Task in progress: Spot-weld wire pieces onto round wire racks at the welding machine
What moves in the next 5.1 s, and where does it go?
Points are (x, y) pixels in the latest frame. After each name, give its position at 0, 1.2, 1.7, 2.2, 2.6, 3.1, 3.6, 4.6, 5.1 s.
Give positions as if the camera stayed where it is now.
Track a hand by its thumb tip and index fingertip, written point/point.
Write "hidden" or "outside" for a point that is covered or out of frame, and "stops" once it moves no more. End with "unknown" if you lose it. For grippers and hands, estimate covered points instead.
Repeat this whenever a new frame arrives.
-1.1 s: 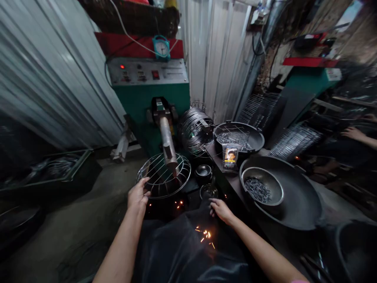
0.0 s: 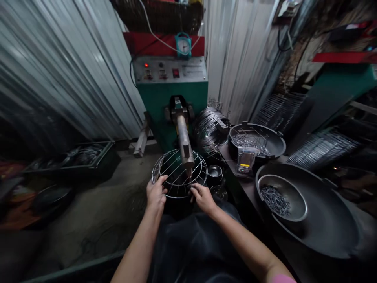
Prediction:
round wire rack: (180, 174) (182, 170) (184, 174) (184, 188) (184, 192) (186, 194) (187, 192) (183, 189) (190, 193)
left hand: (167, 175)/(162, 176) (169, 172)/(164, 176) (183, 166)/(180, 161) (182, 185)/(185, 176) (182, 192)/(182, 176) (180, 195)/(180, 178) (182, 195)/(180, 178) (184, 193)/(174, 183) (190, 196)/(181, 185)
right hand: (190, 188)/(187, 189) (190, 181)/(187, 183) (229, 221)/(224, 218) (231, 224)/(227, 222) (245, 176)/(249, 166) (246, 162)/(245, 148) (254, 153)/(251, 146) (254, 191)/(250, 184) (216, 188)/(214, 188)

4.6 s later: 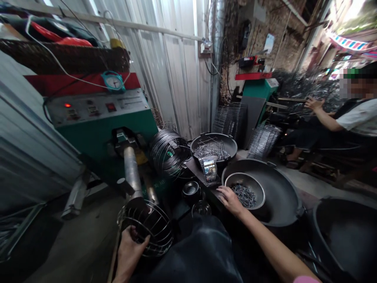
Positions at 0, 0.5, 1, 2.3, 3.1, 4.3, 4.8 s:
round wire rack: (147, 228) (157, 228) (154, 229) (157, 225) (157, 228) (159, 226) (153, 225)
left hand: (148, 232)/(135, 226) (157, 232)/(145, 223) (154, 233)/(140, 226) (161, 229)/(149, 221) (159, 228)/(152, 224) (157, 223)/(156, 226) unknown
right hand: (219, 195)/(215, 190) (180, 210)/(180, 210) (168, 216)/(169, 216) (167, 228)/(170, 230) (162, 221)/(164, 223) (162, 221)/(167, 222) (156, 214)/(160, 216)

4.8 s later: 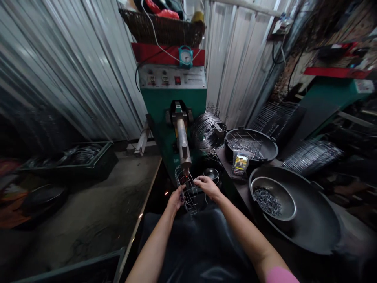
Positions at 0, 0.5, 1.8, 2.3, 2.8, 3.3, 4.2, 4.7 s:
right hand: (193, 182)/(194, 186) (193, 182)/(193, 186) (195, 185)/(195, 188) (195, 182)/(195, 184) (193, 182)/(194, 184) (195, 187)/(197, 189) (198, 191)/(199, 193) (191, 180)/(193, 182)

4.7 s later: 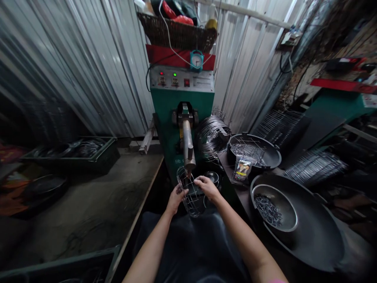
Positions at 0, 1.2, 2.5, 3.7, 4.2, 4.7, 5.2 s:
left hand: (187, 189)/(182, 183) (183, 187)/(184, 190) (182, 186)/(185, 190) (187, 197)/(184, 184) (186, 199)/(182, 185) (188, 197)/(183, 184) (188, 194)/(181, 181)
right hand: (193, 181)/(195, 184) (193, 187)/(194, 187) (194, 185)/(196, 188) (194, 183)/(194, 183) (197, 190)/(197, 186) (196, 189)/(197, 189) (194, 182)/(196, 184)

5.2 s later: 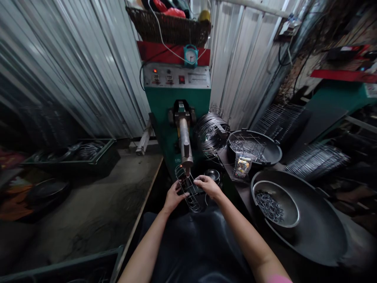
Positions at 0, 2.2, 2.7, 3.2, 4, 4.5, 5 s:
round wire rack: (189, 189) outside outside outside hidden hidden hidden
round wire rack: hidden outside outside outside (194, 237) hidden hidden
left hand: (188, 193)/(181, 181) outside outside outside (161, 224)/(160, 211) unknown

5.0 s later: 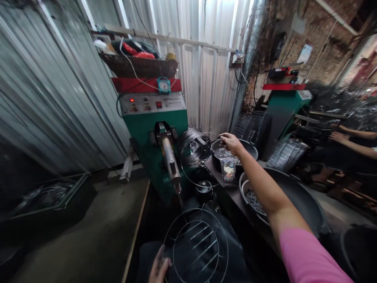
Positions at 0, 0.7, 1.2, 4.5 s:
round wire rack: hidden (197, 260) (197, 260) (181, 246)
large wire ring: (203, 160) (197, 244) (199, 256) (182, 241)
right hand: (218, 136)/(217, 137) (214, 206)/(214, 206) (218, 222)/(214, 219) (195, 239)/(192, 235)

